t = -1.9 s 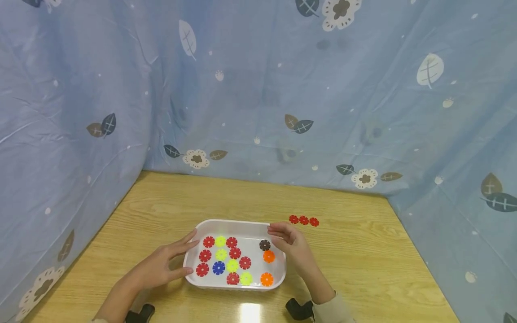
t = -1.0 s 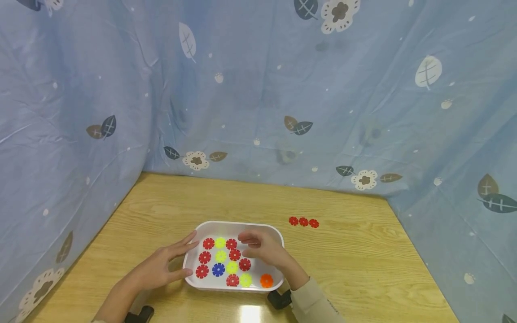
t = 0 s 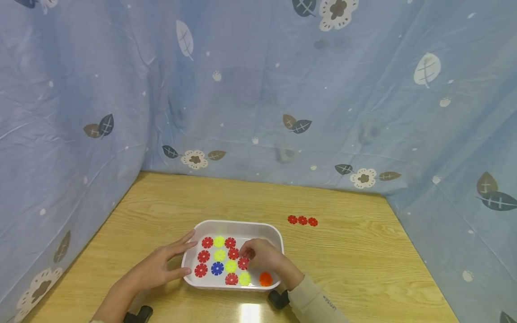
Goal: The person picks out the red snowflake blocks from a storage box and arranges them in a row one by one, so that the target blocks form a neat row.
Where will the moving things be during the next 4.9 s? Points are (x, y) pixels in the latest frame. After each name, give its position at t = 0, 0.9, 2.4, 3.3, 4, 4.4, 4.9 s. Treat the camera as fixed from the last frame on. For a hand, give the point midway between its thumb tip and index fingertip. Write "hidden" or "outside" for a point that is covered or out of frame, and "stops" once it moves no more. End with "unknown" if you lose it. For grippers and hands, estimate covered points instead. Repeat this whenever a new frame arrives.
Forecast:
red snowflake block: (243, 263) (242, 264) (240, 266) (250, 246) (290, 223) (311, 219) (323, 220)
right hand: (246, 265) (244, 267) (242, 269) (251, 246) (293, 224) (316, 220) (329, 219)

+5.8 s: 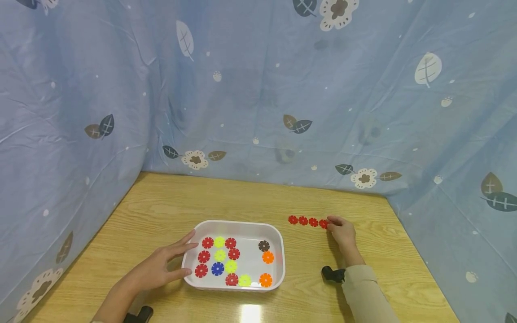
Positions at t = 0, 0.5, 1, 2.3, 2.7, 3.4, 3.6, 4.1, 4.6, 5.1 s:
red snowflake block: (232, 280) (232, 280) (232, 280) (232, 280) (232, 280) (231, 280) (231, 280) (232, 279) (229, 272) (232, 265)
right hand: (331, 223) (310, 218) (273, 232) (233, 280) (232, 283) (232, 284) (232, 284) (231, 286) (227, 279) (230, 269)

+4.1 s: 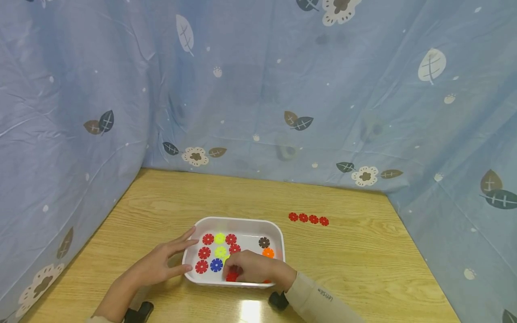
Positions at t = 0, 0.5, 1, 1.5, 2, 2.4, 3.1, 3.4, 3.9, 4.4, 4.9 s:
red snowflake block: (232, 275) (229, 269) (232, 262) (250, 246) (271, 229) (295, 217) (325, 213) (334, 214) (336, 219) (336, 222) (334, 223)
right hand: (231, 283) (227, 275) (230, 265) (249, 248) (271, 230) (296, 218) (328, 213) (336, 214) (340, 219) (339, 222) (338, 223)

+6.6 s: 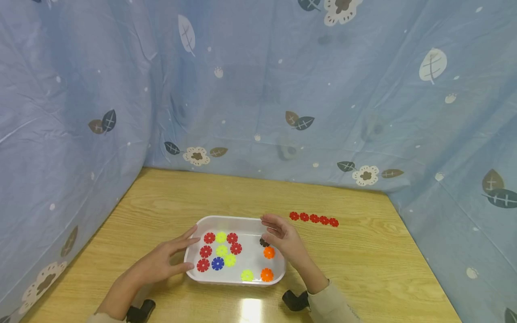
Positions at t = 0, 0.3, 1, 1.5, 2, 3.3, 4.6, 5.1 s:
red snowflake block: (236, 249) (236, 249) (236, 249) (236, 249) (235, 250) (243, 237) (296, 216) (295, 224)
right hand: (264, 227) (245, 229) (237, 244) (237, 251) (236, 254) (244, 238) (300, 217) (298, 225)

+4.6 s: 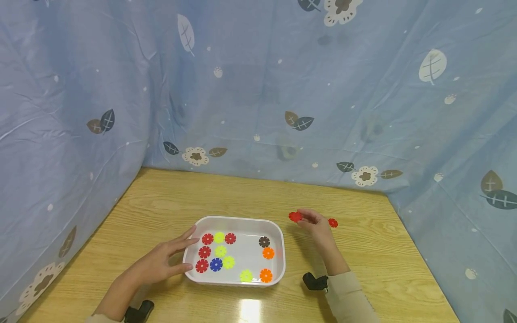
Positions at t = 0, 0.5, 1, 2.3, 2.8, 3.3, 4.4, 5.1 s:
red snowflake block: (296, 216) (294, 224) (293, 227) hidden (293, 227) stops
right hand: (299, 217) (297, 225) (297, 227) (279, 222) (247, 230) (227, 234) (232, 245) (231, 246)

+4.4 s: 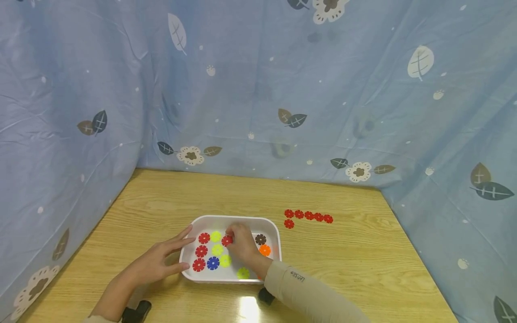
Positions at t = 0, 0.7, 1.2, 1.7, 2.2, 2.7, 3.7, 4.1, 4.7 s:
red snowflake block: (227, 240) (227, 240) (228, 239) (237, 234) (268, 218) (294, 217) (300, 223) (300, 224) hidden
right hand: (229, 243) (227, 244) (229, 242) (238, 236) (270, 219) (297, 218) (305, 223) (306, 221) (277, 218)

